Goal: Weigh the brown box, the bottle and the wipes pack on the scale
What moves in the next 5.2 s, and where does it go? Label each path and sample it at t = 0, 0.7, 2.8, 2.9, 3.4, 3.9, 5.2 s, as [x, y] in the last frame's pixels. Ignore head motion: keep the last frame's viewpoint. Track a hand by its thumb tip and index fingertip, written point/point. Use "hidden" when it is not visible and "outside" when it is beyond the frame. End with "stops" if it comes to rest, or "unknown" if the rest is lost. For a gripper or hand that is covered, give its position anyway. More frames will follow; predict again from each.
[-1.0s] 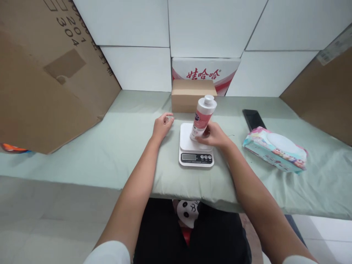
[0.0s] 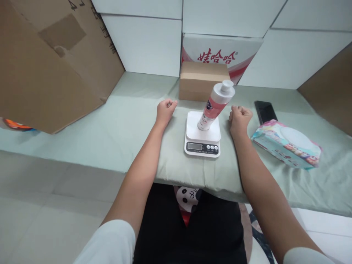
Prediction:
white and pink bottle: [215, 106] [251, 92] [257, 95] stops
small brown cardboard box: [202, 81] [202, 81] [202, 81] [205, 85] [210, 79] [218, 109] [215, 119]
left hand: [177, 101]/[170, 109] [177, 101]/[172, 109] [181, 101]/[180, 93] [181, 102]/[179, 90] [182, 107]/[178, 83] [181, 134]/[178, 108] [178, 134]/[176, 111]

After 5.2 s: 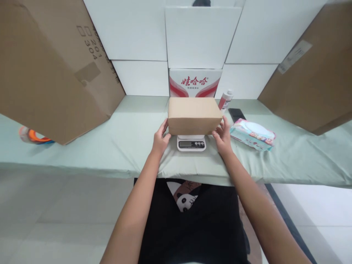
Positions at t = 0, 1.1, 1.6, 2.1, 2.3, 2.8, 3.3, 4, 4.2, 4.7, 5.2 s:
white and pink bottle: [225, 101] [225, 101] [225, 101] [224, 104] [224, 104] [196, 111] [194, 111] [228, 101] [227, 104] [225, 103] [224, 101]
small brown cardboard box: [194, 116] [185, 99] [184, 96] stops
left hand: [171, 134]/[168, 117] [168, 108]/[167, 103] [172, 112]/[166, 103] unknown
right hand: [212, 132]/[223, 115] [201, 103]/[205, 94] [201, 106]/[206, 98] [217, 113]/[226, 108] [214, 113]/[220, 111] [190, 124]/[191, 117] [197, 119]/[199, 105] [217, 109]/[223, 108] [217, 111]/[224, 109] [215, 113]/[228, 102] [256, 142]/[278, 124]

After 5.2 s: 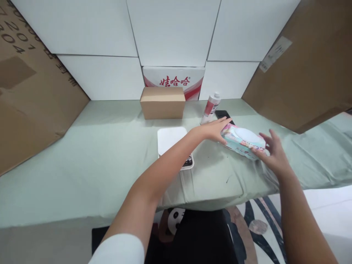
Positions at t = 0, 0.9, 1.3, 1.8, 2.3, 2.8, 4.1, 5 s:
colorful wipes pack: [244, 142] [231, 152] [223, 138] [175, 134] [175, 134] [176, 134] [174, 134] [245, 147]
left hand: [225, 145]/[232, 121] [214, 159]/[223, 132] [209, 149]/[214, 121] [167, 151]/[164, 122] [151, 153]/[146, 113] [160, 157]/[152, 117] [165, 150]/[157, 119] [230, 148]/[236, 126]
right hand: [247, 151]/[267, 129] [239, 162]/[246, 137] [227, 150]/[237, 126] [183, 145]/[187, 118] [209, 130]/[211, 108] [188, 147]/[190, 119] [185, 144]/[188, 121] [250, 153]/[258, 140]

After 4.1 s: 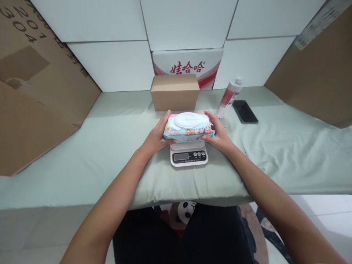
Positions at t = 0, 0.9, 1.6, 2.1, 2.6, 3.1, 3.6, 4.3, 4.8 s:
small brown cardboard box: [175, 92] [175, 92] [175, 92] [176, 91] [191, 117] [189, 119] [188, 118] [185, 95] [179, 92]
colorful wipes pack: [189, 126] [270, 143] [269, 139] stops
left hand: [178, 143]/[170, 111] [252, 144]/[260, 119] [153, 105]/[144, 97] [157, 105]/[152, 95] [156, 153]/[155, 139] [154, 151]/[154, 140] [154, 152]/[153, 139] [153, 130]/[148, 114] [163, 113]/[159, 101]
right hand: [201, 138]/[203, 112] [275, 150]/[287, 135] [219, 105]/[227, 95] [189, 102]/[197, 87] [210, 140]/[223, 119] [209, 141]/[221, 121] [211, 139]/[222, 119] [212, 122]/[225, 94] unknown

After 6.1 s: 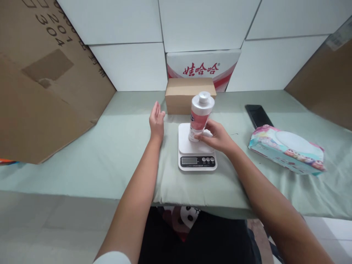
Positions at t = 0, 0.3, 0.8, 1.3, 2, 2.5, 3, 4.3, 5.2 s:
white and pink bottle: [200, 117] [201, 117] [201, 117] [201, 117] [202, 116] [245, 101] stops
colorful wipes pack: [287, 150] [287, 150] [287, 150] [287, 150] [287, 150] [287, 150] [287, 150] [289, 153] [198, 132]
left hand: [165, 109]/[158, 100] [163, 108]/[157, 100] [159, 108]/[153, 100] [157, 107]/[152, 99] [161, 108]/[152, 98] [161, 108]/[152, 99] [161, 108]/[152, 99] [271, 160]/[274, 123] [188, 147]/[182, 116]
right hand: [193, 136]/[193, 127] [208, 127]/[207, 116] [227, 123]/[229, 124] [225, 121]/[226, 125] [192, 134]/[199, 126] [228, 110]/[237, 110] [230, 113]/[242, 105] [286, 164]/[308, 142] [206, 144]/[215, 115]

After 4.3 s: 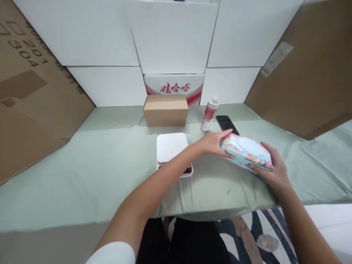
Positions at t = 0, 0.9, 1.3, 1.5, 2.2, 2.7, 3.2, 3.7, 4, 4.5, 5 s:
colorful wipes pack: [246, 153] [172, 141] stops
left hand: [232, 159]/[232, 128] [163, 155]/[157, 127] [160, 156]/[154, 127] [145, 137]/[146, 125] [143, 136]/[134, 131] [139, 134]/[126, 127] [139, 134]/[127, 130] unknown
right hand: [245, 162]/[257, 142] [179, 151]/[186, 125] [182, 149]/[187, 124] [201, 133]/[199, 121] [200, 129]/[202, 134] [198, 137]/[206, 140] [195, 142]/[201, 143] [194, 140]/[203, 142] [193, 138]/[203, 142] unknown

